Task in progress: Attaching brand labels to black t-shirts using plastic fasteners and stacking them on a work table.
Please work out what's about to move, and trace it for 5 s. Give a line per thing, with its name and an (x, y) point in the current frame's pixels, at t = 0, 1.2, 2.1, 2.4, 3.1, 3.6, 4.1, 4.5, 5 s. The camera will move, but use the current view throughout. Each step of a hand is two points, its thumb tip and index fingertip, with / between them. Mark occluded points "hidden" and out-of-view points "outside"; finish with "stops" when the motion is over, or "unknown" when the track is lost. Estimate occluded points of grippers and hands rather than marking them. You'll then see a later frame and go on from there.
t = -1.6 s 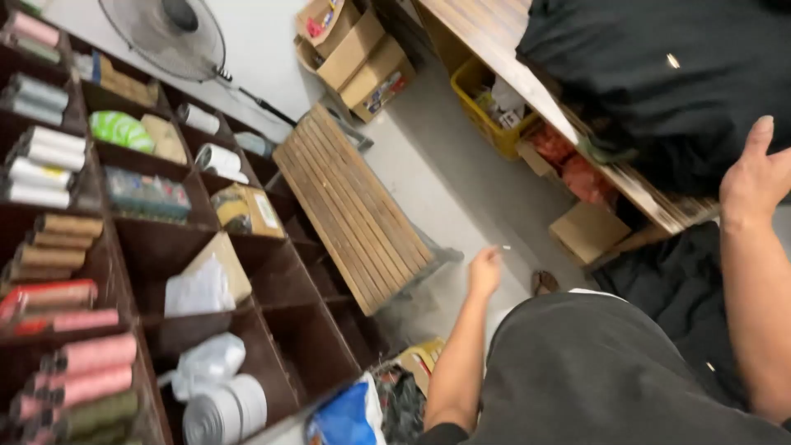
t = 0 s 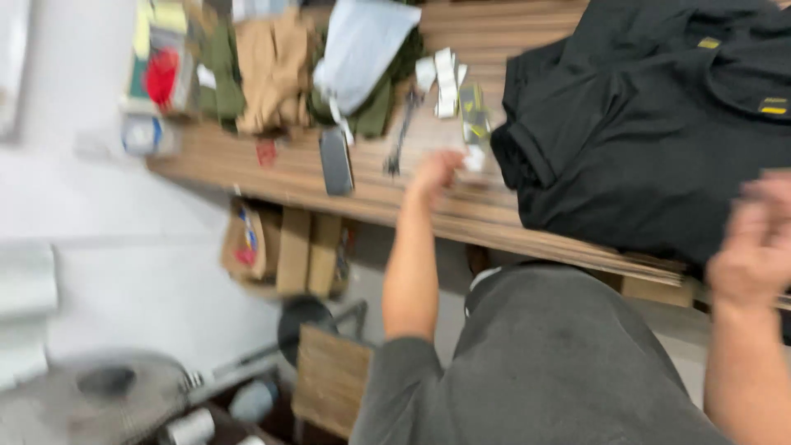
black and yellow hang tag set: (475, 124) (581, 215) (569, 208) (549, 232) (560, 237) (562, 232) (559, 229) (562, 227) (581, 200)
left hand: (469, 154)/(469, 163) (447, 80)/(449, 81) (406, 146)/(406, 140) (362, 146)/(357, 145) (371, 154)/(364, 152) (381, 134)/(382, 130) (377, 129)/(376, 126) (361, 122)/(364, 121) (519, 207)/(527, 202)

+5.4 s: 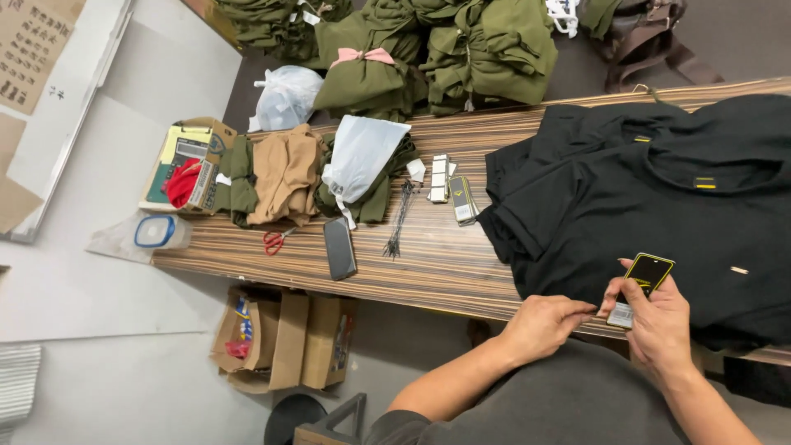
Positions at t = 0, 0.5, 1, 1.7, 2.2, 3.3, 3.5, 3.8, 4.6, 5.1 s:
black and yellow hang tag set: (640, 287) (705, 308) (726, 304) (723, 293) (705, 295) (728, 297) (733, 296) (730, 300) (749, 321) (741, 329)
thin black plastic loop fastener: (591, 313) hidden hidden (706, 264) (731, 272) (736, 271) (733, 265) (730, 281) (732, 292) (725, 303)
left hand: (586, 316)/(593, 306) (629, 352)/(630, 343) (632, 336)/(635, 334) (702, 271)/(685, 263) (727, 276)/(719, 280) (726, 266)/(734, 278) (727, 262)/(722, 265) (720, 283)/(712, 286) (724, 294)/(726, 295) (728, 312)/(723, 305)
right hand: (626, 278)/(627, 263) (686, 298)/(681, 286) (721, 298)/(713, 276) (737, 278)/(704, 276) (722, 281)/(691, 282) (702, 288)/(711, 287) (716, 288)/(714, 295) (742, 281)/(716, 296) (757, 298)/(728, 312) (729, 304)/(708, 292)

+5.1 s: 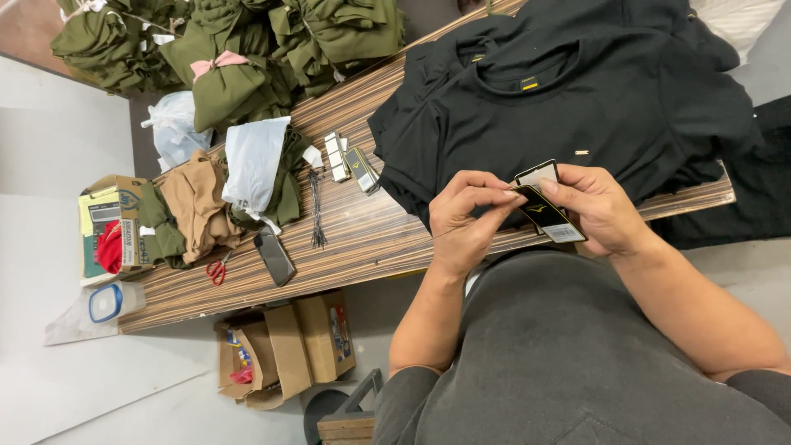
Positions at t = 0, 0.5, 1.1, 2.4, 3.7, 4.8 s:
black and yellow hang tag set: (545, 206) (554, 231) (557, 223) (537, 209) (534, 222) (499, 214)
thin black plastic loop fastener: (515, 190) (530, 213) (544, 190) (529, 186) hidden hidden
left hand: (522, 197)/(512, 194) (535, 217)/(529, 210) (544, 198)/(537, 192) (525, 190)/(522, 188) (533, 183)/(532, 183) (493, 185)/(492, 172)
right hand: (541, 186)/(525, 182) (546, 195)/(534, 198) (568, 168)/(561, 174) (541, 177)/(538, 183) (548, 169)/(526, 175) (508, 192)/(498, 171)

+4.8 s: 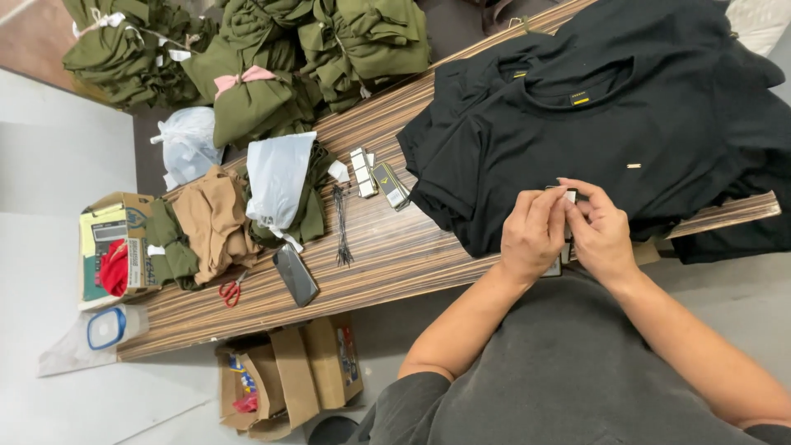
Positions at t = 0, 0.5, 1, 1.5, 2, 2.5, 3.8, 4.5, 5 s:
black and yellow hang tag set: (564, 230) (536, 243) (584, 230) (611, 212) (596, 213) (584, 204) (599, 153) stops
black t-shirt: (606, 142) (606, 142) (606, 142) (606, 142) (606, 142) (606, 142) (622, 144) stops
thin black plastic loop fastener: hidden (528, 203) (561, 194) (597, 184) (580, 193) (589, 175) (574, 118) (569, 118) (574, 123)
left hand: (560, 200)/(561, 187) (513, 209)/(519, 191) (563, 196)/(566, 176) (592, 182)/(589, 176) (581, 198)/(573, 190) (567, 200)/(564, 189) (566, 120)/(553, 118) (564, 121)/(562, 122) (566, 130)/(570, 136)
right hand: (569, 207)/(559, 186) (548, 225)/(541, 198) (585, 227)/(569, 196) (621, 206)/(616, 175) (596, 199)/(601, 167) (580, 193)/(619, 144) (594, 96)/(593, 103) (581, 97)/(592, 102) (583, 96)/(597, 103)

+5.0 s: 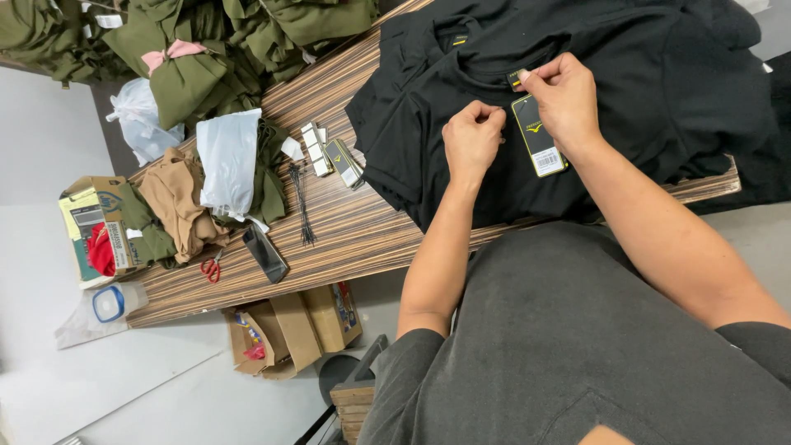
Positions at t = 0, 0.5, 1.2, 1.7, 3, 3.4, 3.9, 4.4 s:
black and yellow hang tag set: (539, 136) (537, 134) (536, 134) (537, 137) (540, 146) stops
thin black plastic loop fastener: (508, 105) (509, 105) (509, 92) hidden (525, 88) (527, 83) stops
left hand: (496, 116)/(503, 122) (496, 116)/(502, 123) (498, 103)/(500, 113) (514, 92)/(504, 89) (534, 55)/(532, 63) (529, 63)/(525, 75) (529, 63)/(531, 70) (533, 66)/(533, 74)
right hand: (520, 71)/(535, 79) (520, 69)/(536, 79) (518, 68)/(535, 82) (518, 74)/(535, 79) (524, 89)/(542, 99) (523, 87)/(540, 78) (535, 74)/(534, 75) (532, 79)/(532, 79)

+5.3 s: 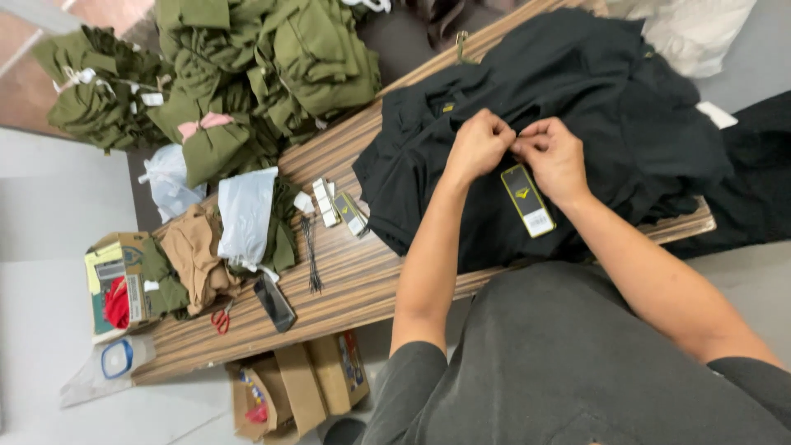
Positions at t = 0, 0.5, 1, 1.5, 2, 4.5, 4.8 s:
black t-shirt: (550, 173) (559, 170) (559, 167) (549, 178) (546, 181) outside outside
thin black plastic loop fastener: (513, 142) (516, 142) (516, 150) (500, 166) (500, 166) hidden hidden
left hand: (513, 134)/(510, 142) (516, 136)/(510, 140) (518, 148)/(513, 147) (455, 143)/(450, 136) (427, 240)/(407, 239) outside outside
right hand: (520, 143)/(528, 132) (523, 142)/(515, 138) (521, 149)/(513, 146) (562, 143)/(564, 126) (661, 155)/(698, 133) unknown

